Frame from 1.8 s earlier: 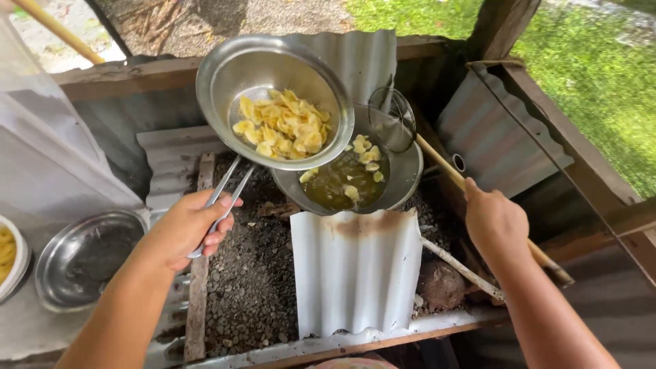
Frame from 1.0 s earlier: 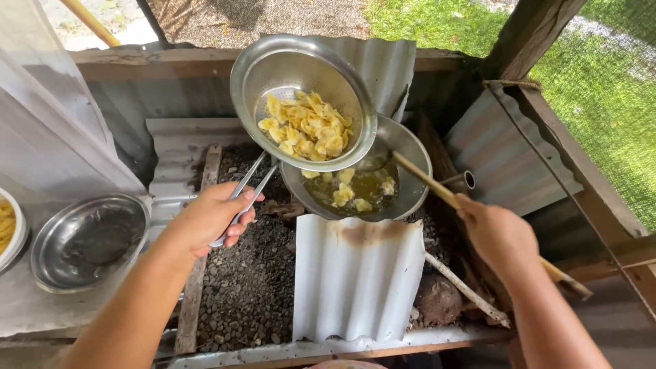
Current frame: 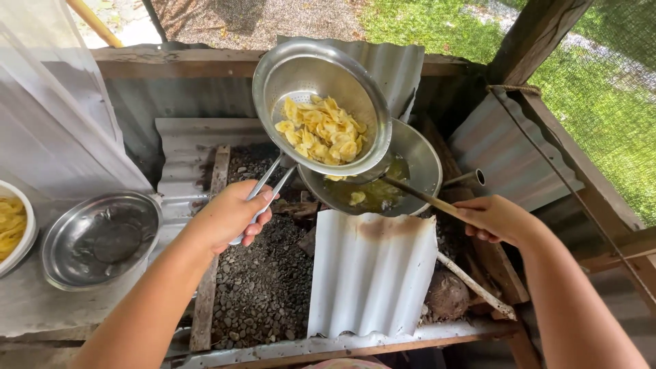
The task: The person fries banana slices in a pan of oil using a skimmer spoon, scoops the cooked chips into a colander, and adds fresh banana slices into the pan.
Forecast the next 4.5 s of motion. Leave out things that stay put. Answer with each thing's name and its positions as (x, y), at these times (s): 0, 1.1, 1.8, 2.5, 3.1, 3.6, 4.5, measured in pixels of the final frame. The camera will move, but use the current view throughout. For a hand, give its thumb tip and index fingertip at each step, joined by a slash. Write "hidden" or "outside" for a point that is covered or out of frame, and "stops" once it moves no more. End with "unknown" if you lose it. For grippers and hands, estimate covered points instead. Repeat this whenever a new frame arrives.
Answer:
steel colander with wire handle: (322, 108) (347, 122) (317, 96) (310, 112) (325, 116) (309, 114) (305, 87)
wire skimmer with wooden handle: (402, 187) (451, 125) (408, 170) (460, 161) (446, 133) (439, 175) (446, 168)
batch of golden fried banana chips: (322, 130) (350, 140) (323, 116) (315, 131) (328, 135) (314, 132) (312, 108)
left hand: (271, 195)/(275, 203) (296, 196)/(297, 204) (271, 182)/(276, 187) (262, 194)/(265, 201) (277, 194)/(278, 203) (264, 193)/(267, 200) (257, 180)/(262, 185)
right hand: (461, 213)/(455, 208) (522, 206)/(516, 181) (447, 206)/(443, 198) (537, 211)/(526, 199) (516, 215)/(512, 191) (494, 213)/(487, 201) (502, 190)/(497, 186)

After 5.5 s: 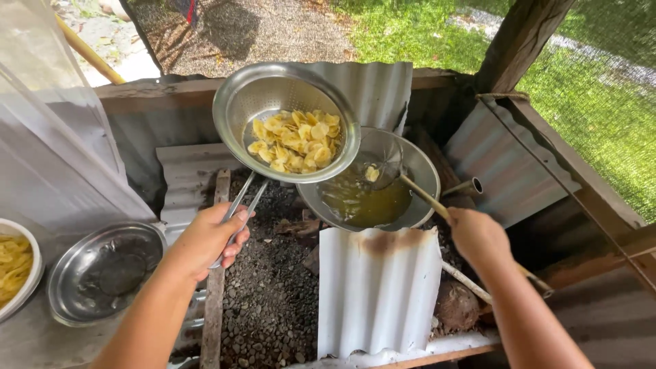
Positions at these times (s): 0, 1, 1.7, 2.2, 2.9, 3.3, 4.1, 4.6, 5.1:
steel colander with wire handle: (287, 123) (277, 132) (272, 134) (278, 140) (318, 155) (332, 144) (362, 140) (368, 147) (361, 148)
wire skimmer with wooden handle: (415, 189) (393, 201) (399, 205) (420, 201) (408, 182) (434, 160) (478, 149) (472, 156) (481, 149)
batch of golden fried banana chips: (295, 140) (289, 151) (284, 151) (288, 157) (325, 172) (346, 155) (356, 149) (360, 160) (351, 159)
left hand: (244, 214)/(251, 218) (231, 228)/(239, 231) (228, 228)/(237, 231) (233, 232)/(240, 234) (278, 253)/(281, 250) (288, 236)/(299, 240) (310, 205)/(318, 215) (318, 216)/(327, 226) (331, 235)/(338, 243)
right hand: (452, 217)/(448, 212) (433, 233)/(425, 228) (443, 238)/(438, 230) (489, 241)/(480, 230) (471, 261)/(472, 237) (484, 255)/(489, 233) (505, 259)/(499, 242) (492, 252)/(487, 232) (495, 253)/(496, 228)

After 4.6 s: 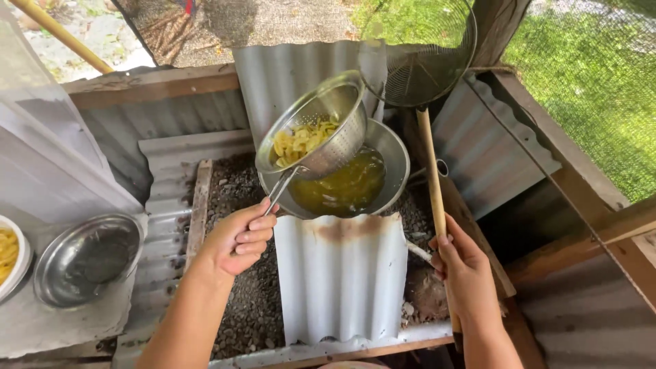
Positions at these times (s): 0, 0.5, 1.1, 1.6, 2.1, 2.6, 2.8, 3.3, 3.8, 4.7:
steel colander with wire handle: (313, 127) (304, 128) (294, 138) (297, 132) (257, 136) (37, 219) (39, 238) (65, 257) (76, 249) (70, 250)
wire skimmer with wooden handle: (425, 133) (433, 125) (437, 132) (425, 133) (427, 144) (376, 143) (377, 145) (401, 148) (398, 154) (382, 169)
batch of golden fried banana chips: (304, 141) (294, 140) (294, 150) (299, 146) (272, 147) (66, 220) (64, 238) (84, 256) (93, 249) (87, 250)
left hand: (262, 199)/(271, 209) (274, 218)/(282, 226) (275, 228)/(279, 233) (266, 217)/(271, 223) (198, 231)/(211, 234) (53, 317)/(65, 316) (67, 318)/(76, 320) (98, 316)/(109, 318) (103, 320)/(115, 318) outside
right hand: (443, 234)/(443, 213) (445, 235)/(451, 210) (452, 241)/(461, 215) (438, 241)/(447, 214) (435, 243)/(445, 221) (399, 239)/(402, 215) (397, 239)/(402, 217) (412, 248)/(420, 227) (409, 254)/(417, 231) (406, 258)/(415, 237)

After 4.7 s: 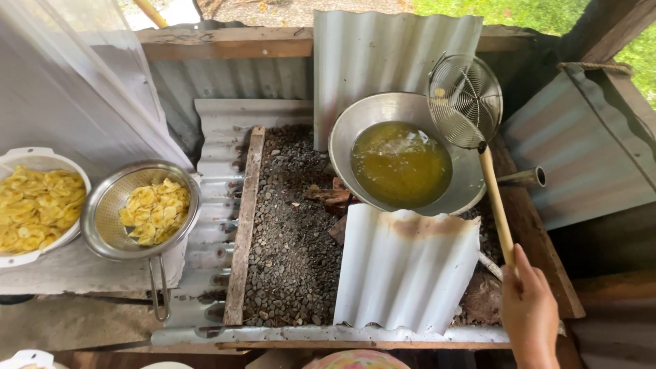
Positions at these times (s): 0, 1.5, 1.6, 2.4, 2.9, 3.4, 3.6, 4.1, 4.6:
wire skimmer with wooden handle: (488, 168) (503, 182) (505, 186) (483, 187) (493, 188) (474, 191) (476, 187) (463, 191) (487, 178)
white plastic colander of raw banana slices: (164, 366) (268, 279) stops
handful of pale banana slices: hidden hidden hidden hidden hidden (296, 266) (296, 266) (265, 272) (341, 156)
left hand: (120, 336)/(137, 323) (273, 292)/(237, 273) (298, 263)/(272, 236) (303, 264)/(298, 258) (285, 259)/(276, 242) (292, 285)/(298, 260) (289, 287)/(299, 266) (267, 279)/(269, 269) (349, 160)/(344, 149)
right hand: (503, 270)/(517, 248) (539, 291)/(545, 266) (541, 297)/(547, 274) (519, 294)/(526, 272) (527, 294)/(533, 273) (517, 295)/(523, 272) (517, 295)/(522, 273) (510, 294)/(517, 270) (525, 287)/(533, 262)

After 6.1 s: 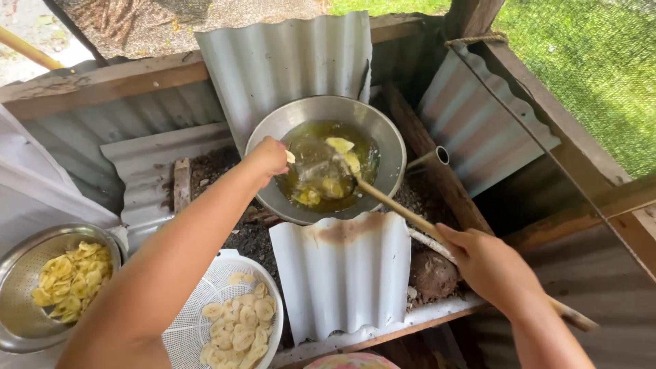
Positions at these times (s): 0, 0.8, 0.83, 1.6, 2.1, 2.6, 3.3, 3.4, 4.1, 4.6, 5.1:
wire skimmer with wooden handle: (374, 193) (376, 162) (371, 164) (370, 181) (393, 164) (373, 174) (374, 186) (379, 173) (369, 160) (379, 178) (366, 185)
handful of pale banana slices: (288, 157) (309, 146) (307, 147) (295, 149) (303, 160) (315, 163) (315, 163) (315, 163) (315, 163) hidden hidden
handful of pale banana slices: hidden hidden hidden hidden hidden (236, 336) (240, 333) (242, 332) (208, 217) (293, 161) (286, 146)
left hand: (286, 155)/(285, 150) (298, 162)/(304, 145) (298, 160)/(304, 145) (296, 150)/(292, 115) (299, 155)/(295, 116) (232, 213)/(230, 205) (255, 342)/(236, 312) (252, 335)/(237, 310) (219, 220)/(205, 197) (285, 170)/(277, 152) (284, 155)/(288, 137)
right hand: (449, 238)/(438, 218) (428, 202)/(421, 189) (427, 204)/(420, 191) (440, 224)/(434, 207) (464, 228)/(462, 206) (433, 223)/(430, 206) (444, 236)/(440, 216) (440, 223)/(437, 205) (424, 205)/(422, 189) (446, 235)/(441, 214) (431, 231)/(425, 214)

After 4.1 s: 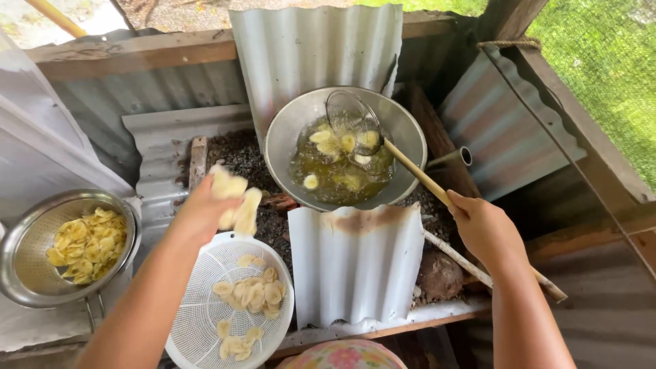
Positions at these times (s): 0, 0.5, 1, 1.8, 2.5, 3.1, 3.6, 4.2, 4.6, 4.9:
wire skimmer with wooden handle: (400, 157) (408, 176) (394, 182) (405, 176) (387, 162) (416, 171) (383, 169) (376, 185) (409, 152) (388, 175)
handful of pale banana slices: (235, 198) (320, 151) (318, 135) (312, 127) (317, 139) (333, 163) stops
left hand: (242, 203)/(230, 179) (309, 159)/(302, 141) (312, 144)/(317, 126) (312, 134)/(309, 117) (312, 147)/(318, 142) (252, 186)/(257, 176) (269, 284)/(237, 267) (260, 299)/(247, 282) (264, 306)/(259, 289) (265, 312)/(265, 289)
right hand: (453, 207)/(450, 191) (473, 239)/(469, 218) (457, 233)/(452, 216) (461, 231)/(457, 214) (443, 216)/(439, 202) (466, 224)/(461, 209) (445, 217)/(442, 202) (444, 231)/(438, 214) (451, 202)/(448, 186) (456, 233)/(451, 212)

